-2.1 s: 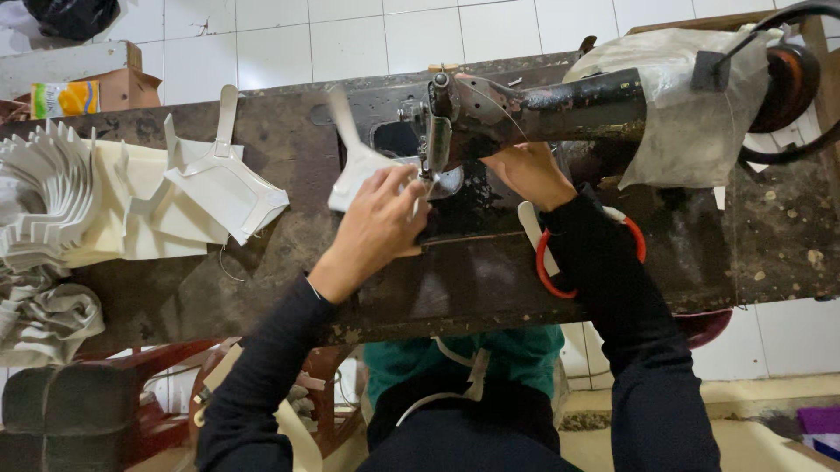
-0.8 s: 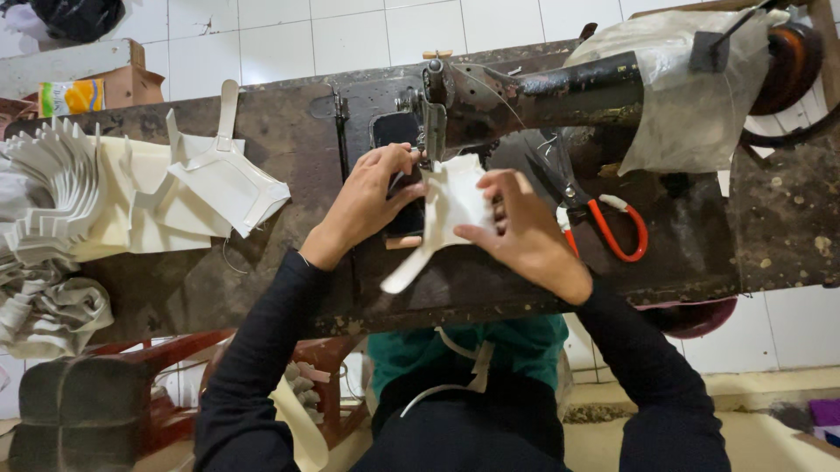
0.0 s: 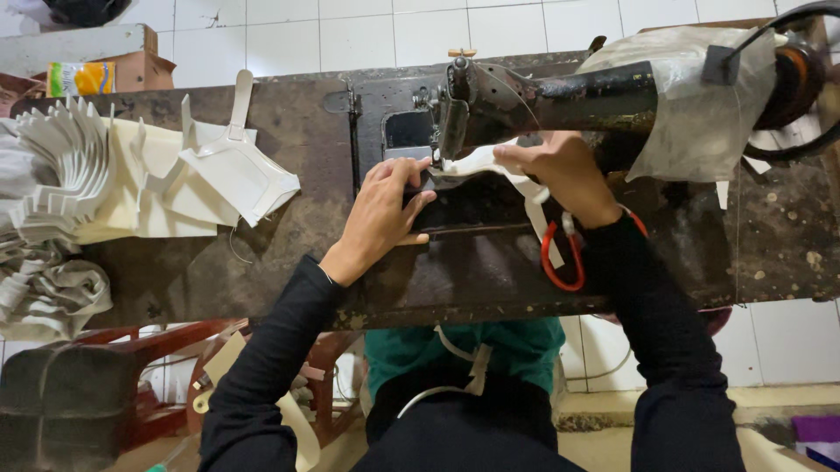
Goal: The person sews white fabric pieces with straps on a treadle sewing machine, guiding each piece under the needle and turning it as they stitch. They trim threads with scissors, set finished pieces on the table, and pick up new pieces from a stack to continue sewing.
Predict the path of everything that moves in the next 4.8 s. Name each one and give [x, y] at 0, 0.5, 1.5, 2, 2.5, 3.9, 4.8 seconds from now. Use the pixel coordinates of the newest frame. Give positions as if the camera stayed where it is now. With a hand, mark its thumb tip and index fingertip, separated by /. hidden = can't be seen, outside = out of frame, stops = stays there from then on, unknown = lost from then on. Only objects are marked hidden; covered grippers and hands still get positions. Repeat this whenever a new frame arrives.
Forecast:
white fabric piece with strap: [488, 163] [468, 156] [387, 157] [424, 191] [434, 189] [398, 143] [392, 142]
black sewing machine handwheel: [803, 83] [803, 83] [803, 83] [803, 83] [803, 83] [820, 86] hidden
left hand: [429, 196]/[412, 182] [423, 175]/[430, 131] [439, 209]/[430, 175] [447, 204]/[436, 184] [455, 195]/[432, 166] [430, 174]/[417, 142] [169, 198]/[125, 192]
right hand: [503, 157]/[516, 154] [496, 154]/[505, 135] [486, 135]/[481, 121] [481, 136]/[477, 128] [480, 136]/[478, 129] [826, 66]/outside [407, 268]/[397, 241]

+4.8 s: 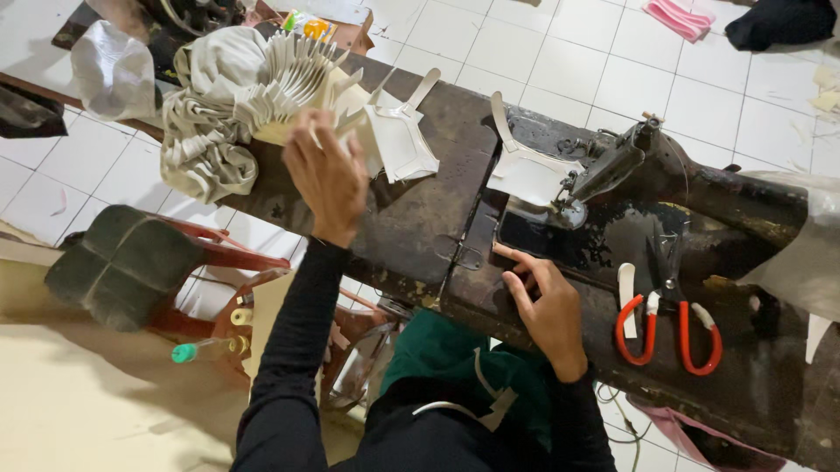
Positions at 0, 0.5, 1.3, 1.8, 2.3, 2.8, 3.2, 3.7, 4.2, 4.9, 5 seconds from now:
white fabric piece with cream trim: [344, 115] [361, 111] [509, 204] [573, 270] [580, 295] [579, 314] [576, 316] [588, 270] [592, 251] [615, 239] [615, 239]
left hand: [354, 136]/[333, 116] [357, 122]/[353, 120] [488, 275]/[469, 272] [544, 280]/[541, 257] [548, 293]/[555, 276] [560, 297]/[560, 288] [561, 285]/[560, 284] [539, 264]/[553, 253] [543, 259]/[553, 249] [556, 242]/[563, 231] [554, 243]/[564, 231]
right hand: [506, 277]/[510, 250] [430, 229]/[428, 190] [500, 219]/[504, 200] [570, 276]/[592, 256] [552, 290]/[556, 281] [579, 301]/[574, 294] [587, 292]/[587, 290] [565, 239]/[590, 237] [573, 241]/[578, 221] [620, 175]/[641, 140] [622, 176]/[640, 142]

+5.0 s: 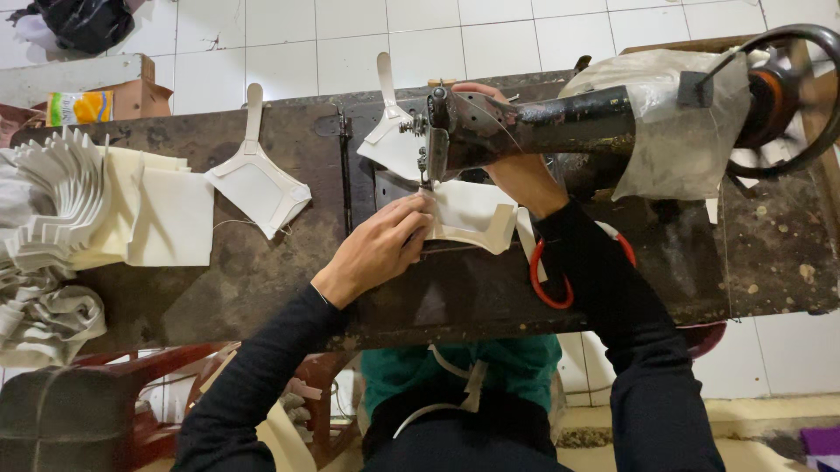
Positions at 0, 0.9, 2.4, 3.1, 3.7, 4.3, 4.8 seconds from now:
white fabric piece with strap: [396, 144] [396, 144] [405, 109] [264, 142] [248, 181] stops
white fabric piece with cream trim: [470, 215] [469, 210] [450, 205] [450, 205] [466, 205] [467, 186] [474, 187]
red-handled scissors: [577, 252] [577, 252] [501, 216] [559, 244] [599, 239] stops
left hand: [425, 236]/[428, 220] [422, 236]/[424, 219] [396, 75]/[365, 46] [241, 109]/[214, 83] [427, 220]/[421, 202] [442, 207]/[450, 186] [464, 208]/[471, 185]
right hand: [455, 139]/[454, 95] [497, 184]/[497, 167] [487, 227]/[516, 202] [547, 250]/[579, 218] [534, 250]/[560, 206] [459, 197]/[461, 180] [466, 200]/[470, 183]

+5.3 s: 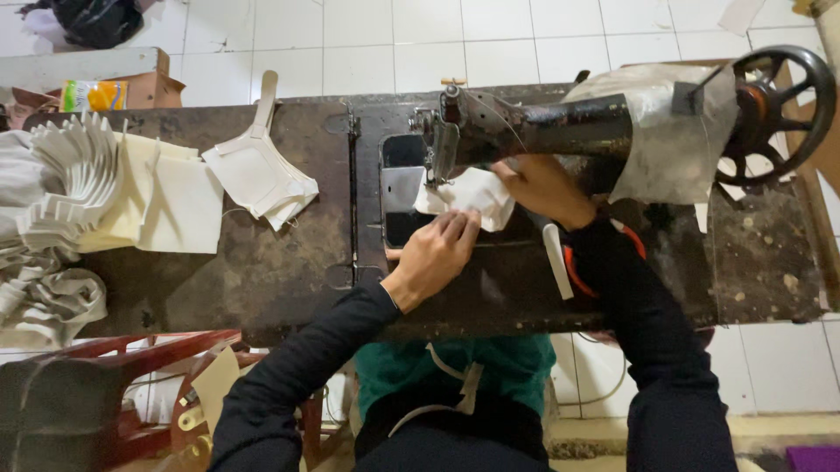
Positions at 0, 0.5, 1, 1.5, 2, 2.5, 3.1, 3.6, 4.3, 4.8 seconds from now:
left hand: [466, 239]/[472, 213] [470, 236]/[475, 208] [467, 236]/[473, 206] [447, 237]/[457, 214] [425, 240]/[443, 212] [430, 235]/[439, 214] [439, 242]/[456, 216] [433, 224]/[451, 204] [434, 218]/[434, 203] [432, 203]/[427, 171]
right hand: [493, 168]/[507, 178] [486, 169]/[485, 175] [484, 175]/[480, 179] [481, 173]/[482, 184] [491, 184]/[495, 182] [476, 240]/[464, 225] [479, 242]/[476, 224] [481, 234]/[473, 213] [464, 247]/[453, 228] [473, 168]/[481, 182]

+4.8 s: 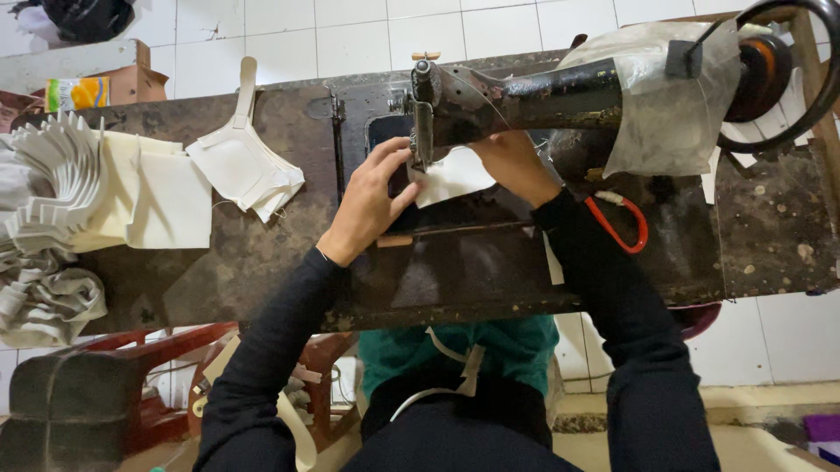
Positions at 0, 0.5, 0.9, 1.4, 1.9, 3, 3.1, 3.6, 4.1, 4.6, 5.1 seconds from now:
white fabric piece with cream trim: [451, 174] [427, 162] [382, 176] [380, 169] [382, 131] [379, 129] [377, 132] [376, 192] stops
narrow white strap: [553, 260] [553, 260] [553, 260] [553, 260] [553, 260] [553, 260] [553, 260] [553, 260] [540, 336] outside outside
left hand: [418, 185]/[411, 151] [411, 181]/[407, 158] [424, 204]/[412, 200] [431, 191]/[409, 168] [417, 178]/[400, 165] [354, 137]/[322, 109] [351, 142]/[316, 113] [412, 235]/[384, 202] [516, 272]/[509, 240] [456, 297]/[459, 285] [439, 330]/[432, 320]
right hand: [463, 145]/[473, 159] [457, 144]/[452, 140] [463, 145]/[457, 147] [461, 146]/[453, 145] [517, 170]/[508, 150] [563, 183]/[565, 148] [466, 151]/[468, 135] [528, 214]/[536, 203] [533, 288]/[531, 268] [474, 302]/[478, 291] [440, 328]/[446, 323]

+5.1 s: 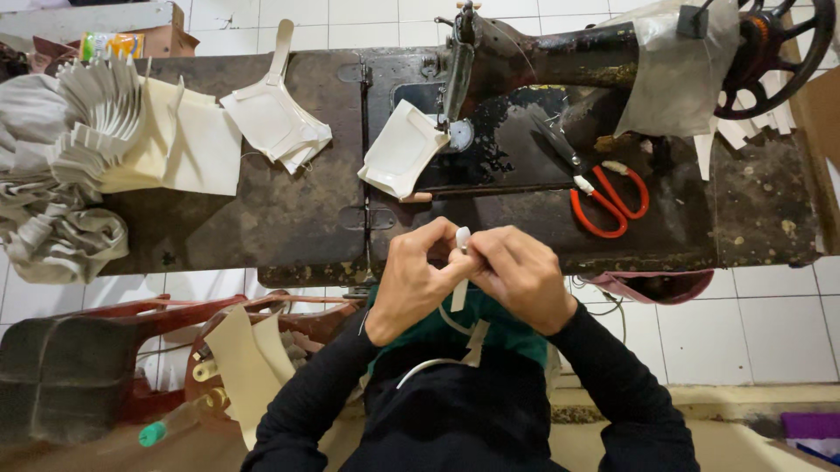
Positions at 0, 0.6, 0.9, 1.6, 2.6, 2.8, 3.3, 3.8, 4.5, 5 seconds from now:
white fabric piece with cream trim: [403, 149] [403, 149] [403, 149] [408, 122] [403, 123] [403, 125] [403, 125] [401, 116] [405, 113] [406, 110]
narrow white strap: [461, 267] [465, 244] [448, 237] [476, 118] [479, 106] [480, 109] [474, 115] stops
left hand: [468, 254]/[460, 247] [466, 227]/[457, 198] [454, 215]/[458, 204] [437, 160]/[439, 144] [437, 165]/[448, 124] [434, 171]/[446, 128] [432, 159]/[438, 139] [432, 145]/[437, 131] [434, 143]/[439, 129] [434, 139]/[435, 118]
right hand: [467, 255]/[476, 244] [591, 468]/[600, 448] [526, 351]/[540, 315] [480, 126]/[482, 129] [536, 113]/[546, 103] outside/[788, 1] [510, 126]/[520, 128] [478, 133]/[482, 129] [481, 137]/[470, 124] [479, 134]/[476, 124]

